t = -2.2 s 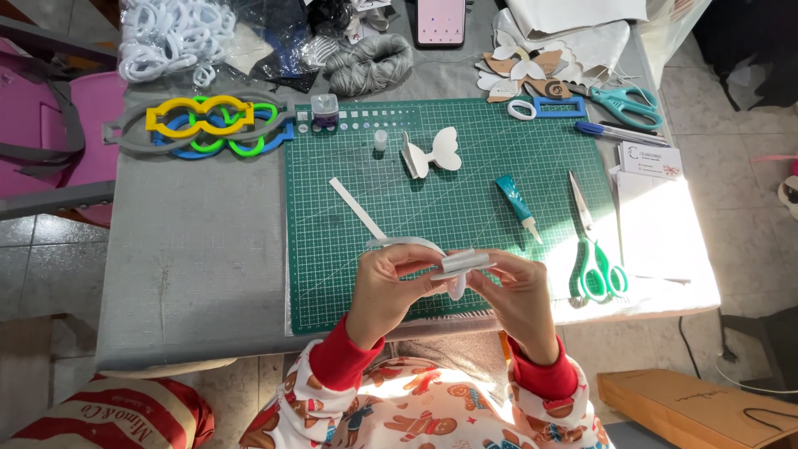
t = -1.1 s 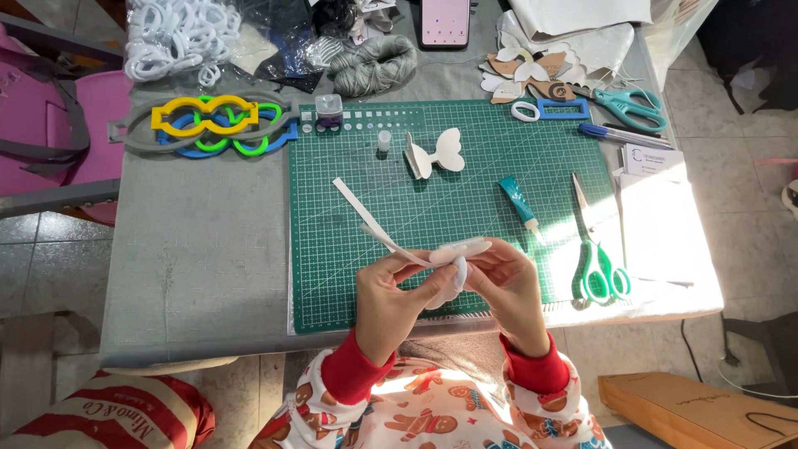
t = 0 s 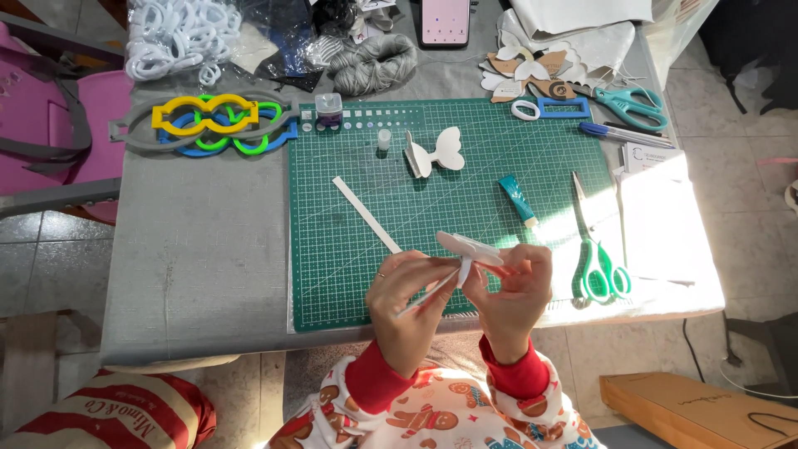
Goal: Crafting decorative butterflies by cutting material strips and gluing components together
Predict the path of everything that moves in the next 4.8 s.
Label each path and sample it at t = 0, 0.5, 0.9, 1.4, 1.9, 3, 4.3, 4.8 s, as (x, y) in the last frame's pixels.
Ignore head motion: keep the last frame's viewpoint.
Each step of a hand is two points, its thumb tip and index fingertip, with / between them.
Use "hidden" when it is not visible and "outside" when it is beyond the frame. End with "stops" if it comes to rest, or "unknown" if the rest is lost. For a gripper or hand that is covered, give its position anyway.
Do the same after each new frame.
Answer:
white butterfly bow with hair tie: (469, 257) (475, 256) (478, 256) (455, 269) (452, 263) (461, 264) (455, 257) (453, 253)
green-handled scissors: (592, 249) (592, 249) (592, 249) (592, 249) (592, 249) (592, 249) (571, 350) (497, 341)
short white strip: (430, 292) (504, 310) (515, 288) (510, 286) (505, 282) (522, 279) (489, 239) (479, 234)
left hand: (462, 274)/(456, 265) (461, 287)/(468, 267) (458, 289)/(469, 266) (454, 268)/(452, 249) (457, 266)/(457, 252) (461, 268)/(460, 254) (453, 255)/(457, 243) (451, 253)/(454, 243)
right hand: (470, 267)/(505, 266) (472, 277)/(500, 265) (479, 269)/(501, 259) (461, 268)/(486, 251) (455, 275)/(486, 244) (469, 265)/(502, 254) (536, 352)/(551, 340) (474, 381)/(505, 363)

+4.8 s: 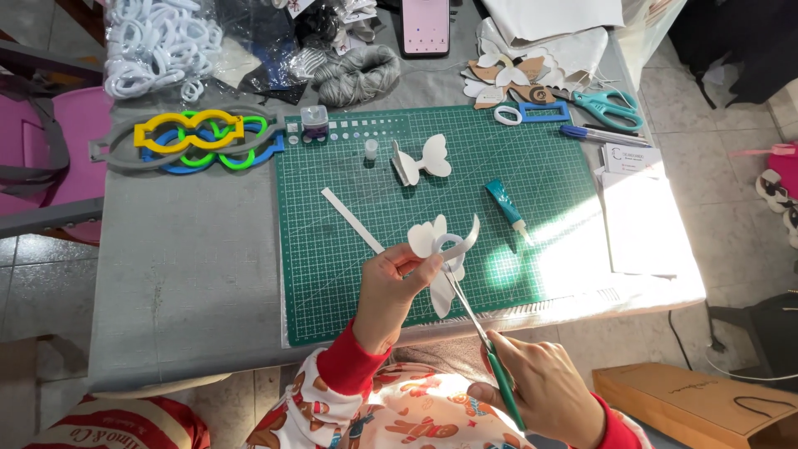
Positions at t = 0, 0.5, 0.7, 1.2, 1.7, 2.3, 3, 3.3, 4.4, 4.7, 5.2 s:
white butterfly bow with hair tie: (440, 261) (451, 267) (451, 264) (457, 269) (459, 270) (461, 270) (447, 282) (454, 290) (454, 285) (453, 284) (443, 316)
green-handled scissors: (487, 345) (485, 328) (490, 327) (477, 324) (476, 324) (479, 324) (585, 256) (577, 259) stops
short white strip: (465, 241) (480, 253) (474, 250) (480, 260) (485, 264) (479, 259) (493, 240) stops
left hand: (439, 261)/(441, 250) (455, 271)/(456, 263) (449, 267)/(452, 261) (463, 273)/(459, 274) (464, 274)/(464, 267) (464, 275)/(465, 269) (447, 284)/(449, 270) (459, 296)/(459, 286) (456, 292)/(455, 269) (459, 296)/(458, 271) (435, 318)/(436, 302)
right hand: (467, 387)/(497, 367) (459, 367)/(477, 330) (466, 359)/(496, 322) (459, 360)/(464, 343) (457, 360)/(461, 345) (457, 357)/(464, 348) (576, 298)/(597, 254) (513, 272)/(512, 261) (472, 292)/(464, 285) (461, 288)/(466, 284) (487, 254)/(488, 232)

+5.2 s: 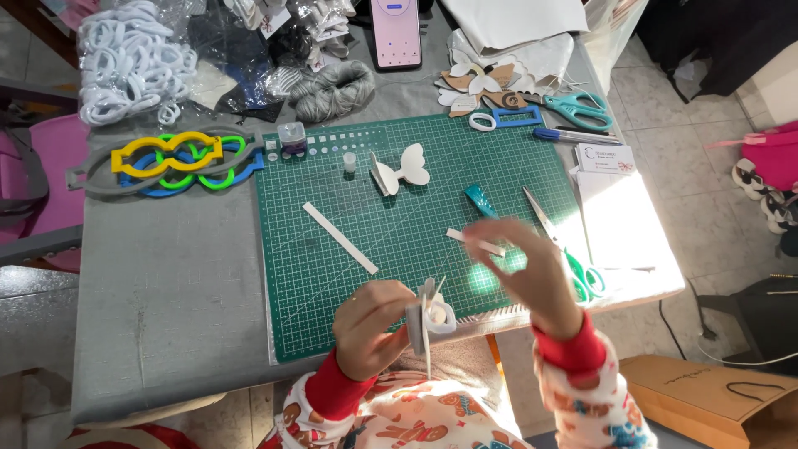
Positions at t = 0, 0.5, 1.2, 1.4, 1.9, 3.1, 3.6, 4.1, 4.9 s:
white butterfly bow with hair tie: (429, 318) (441, 345) (444, 345) (446, 345) (446, 348) (446, 352) (447, 352) stops
teal glue tube: (481, 202) (491, 198) (501, 305) (501, 304) (501, 309) (504, 313) (506, 313) (510, 313) (518, 329)
left hand: (421, 320)/(421, 304) (429, 340)/(435, 345) (438, 352)/(442, 354) (443, 354)/(443, 355) (438, 357)/(444, 360) (433, 353)/(442, 359) (435, 354)/(444, 360) stops
right hand: (470, 255)/(469, 233) (490, 207)/(492, 198) (508, 300)/(503, 302) (508, 298)/(500, 300) (510, 304)/(503, 305) (516, 307)/(505, 305) (517, 306)/(509, 305) (519, 310)/(511, 306) (532, 322)/(522, 317)

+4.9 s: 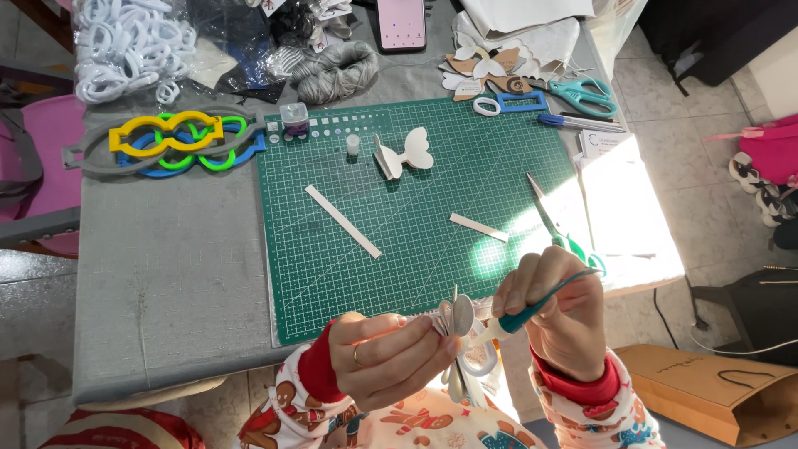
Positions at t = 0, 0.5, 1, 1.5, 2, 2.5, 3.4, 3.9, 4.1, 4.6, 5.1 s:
white butterfly bow with hair tie: (460, 337) (461, 336) (455, 338) (412, 282) (413, 283) (415, 293) (419, 295) (425, 296) (424, 292) (375, 273) (356, 277)
teal glue tube: (530, 308) (533, 308) (591, 270) (492, 191) stops
left hand: (447, 335)/(458, 343) (448, 329)/(457, 340) (448, 330)/(442, 327) (414, 284)/(413, 275) (424, 288)/(431, 280) (427, 295)/(436, 282) (434, 300)/(433, 280) (439, 297)/(440, 281) (438, 296)/(441, 276) (380, 277)/(396, 269) (367, 277)/(382, 273)
right hand: (543, 302)/(531, 298) (545, 303)/(535, 301) (616, 260)/(594, 256) (489, 193)/(496, 177) (442, 303)/(444, 263) (444, 297)/(456, 287) (433, 298)/(451, 270) (439, 290)/(459, 270) (443, 285)/(460, 271) (503, 237)/(511, 225) (479, 239)/(472, 224)

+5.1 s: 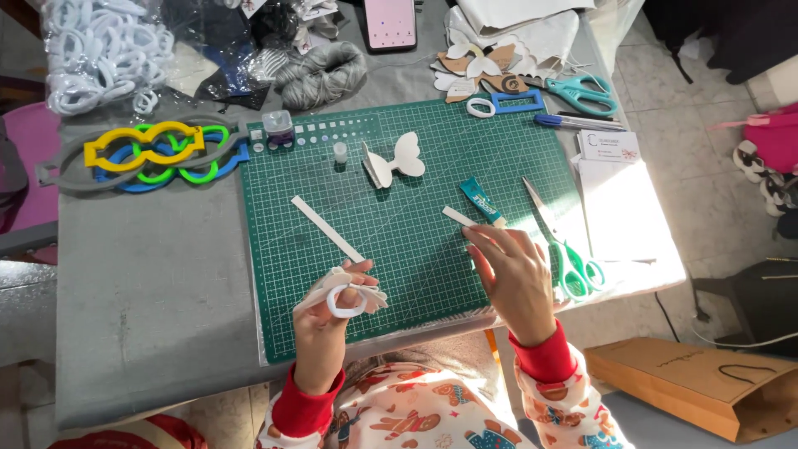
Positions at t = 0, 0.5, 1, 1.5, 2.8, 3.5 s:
white business card: (608, 146) (608, 146) (617, 144) (619, 146) (571, 186) (576, 185)
right hand: (472, 248)/(465, 233) (637, 150)/(655, 134) (616, 157)/(640, 129) (617, 154)/(650, 126) (569, 191)/(594, 171) (570, 192)/(596, 151)

